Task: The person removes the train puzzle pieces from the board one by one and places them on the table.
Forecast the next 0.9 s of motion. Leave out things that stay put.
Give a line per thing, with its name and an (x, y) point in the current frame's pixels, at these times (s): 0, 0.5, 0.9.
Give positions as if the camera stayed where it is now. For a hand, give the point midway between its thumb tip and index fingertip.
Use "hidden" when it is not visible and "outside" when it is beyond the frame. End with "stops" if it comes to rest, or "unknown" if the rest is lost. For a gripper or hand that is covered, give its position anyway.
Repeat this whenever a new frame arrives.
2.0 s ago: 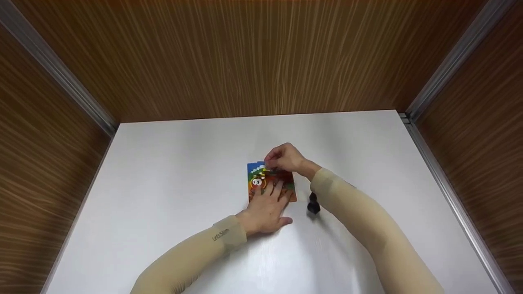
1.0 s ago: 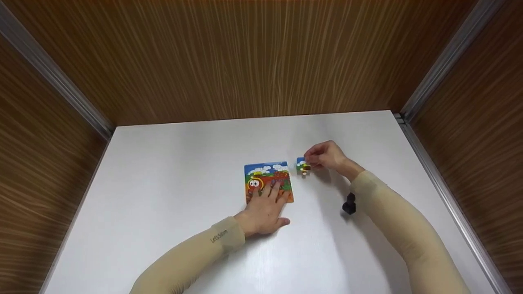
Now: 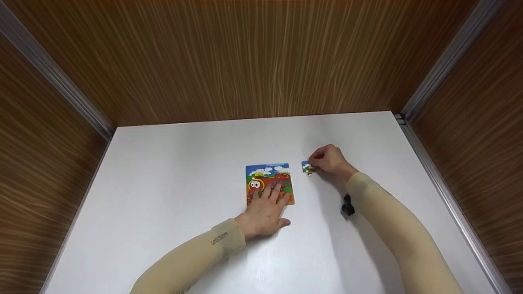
right hand: (314, 160) (313, 158) (303, 155)

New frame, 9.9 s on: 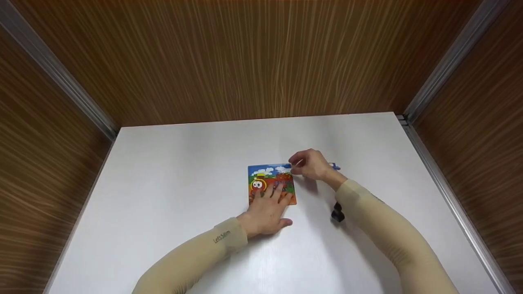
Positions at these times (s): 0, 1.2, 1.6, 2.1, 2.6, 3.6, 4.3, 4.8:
puzzle piece with cloud and red train roof: (284, 173) (284, 173) (283, 172) (283, 171) (286, 169) (306, 162) (329, 159) (345, 159)
right hand: (294, 164) (287, 170) (286, 167) (288, 164) (292, 161) (313, 154) (335, 152) (351, 151)

